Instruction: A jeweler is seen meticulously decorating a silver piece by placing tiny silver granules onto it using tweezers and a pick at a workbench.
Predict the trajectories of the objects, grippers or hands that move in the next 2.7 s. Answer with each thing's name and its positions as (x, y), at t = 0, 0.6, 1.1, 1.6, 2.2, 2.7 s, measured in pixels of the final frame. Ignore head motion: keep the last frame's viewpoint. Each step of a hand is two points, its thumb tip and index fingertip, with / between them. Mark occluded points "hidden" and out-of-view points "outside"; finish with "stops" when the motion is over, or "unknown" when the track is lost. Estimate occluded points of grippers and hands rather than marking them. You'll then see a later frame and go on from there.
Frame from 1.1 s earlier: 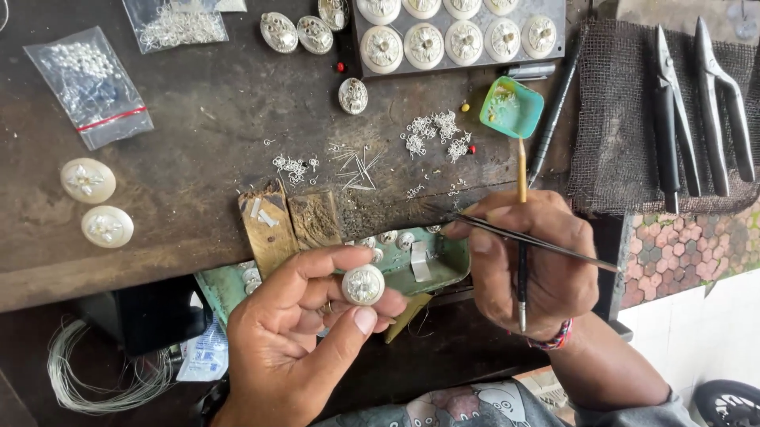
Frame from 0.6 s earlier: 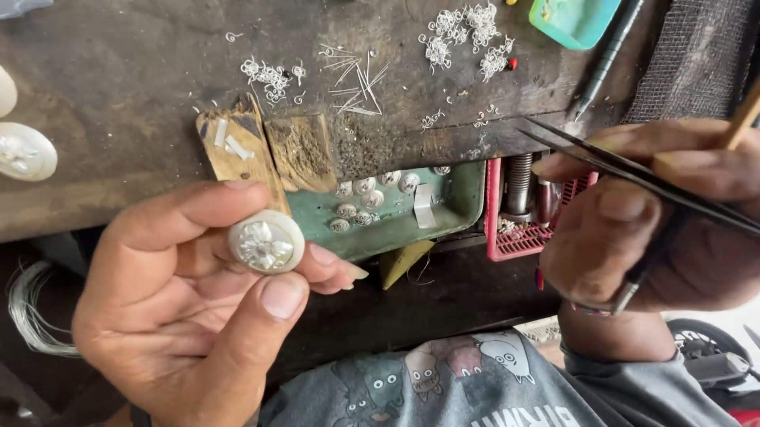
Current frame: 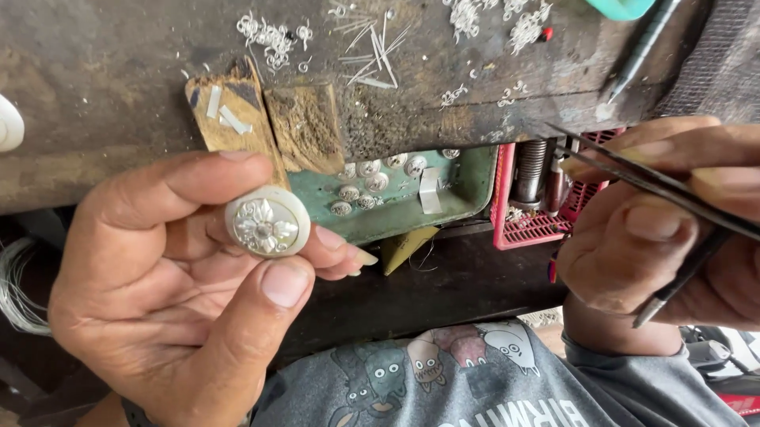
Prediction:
round silver ornament with flower motif: (267, 222) (267, 210) (292, 268) (347, 267) (339, 263) (337, 257)
metal tweezers: (679, 193) (685, 183) (748, 235) (580, 133) (408, 90) (345, 97)
thin black and wooden pick brush: (715, 240) (716, 227) outside (609, 119) (437, 97) (361, 86)
left hand: (287, 258)/(242, 173) (291, 246)/(248, 163) (322, 327)/(294, 210) (356, 315)/(359, 214) (350, 304)/(353, 221) (348, 294)/(349, 217)
right hand: (660, 206)/(670, 188) (590, 240)/(678, 184) (658, 193)/outside (501, 110)/(541, 84) (349, 89)/(349, 47) (286, 90)/(283, 57)

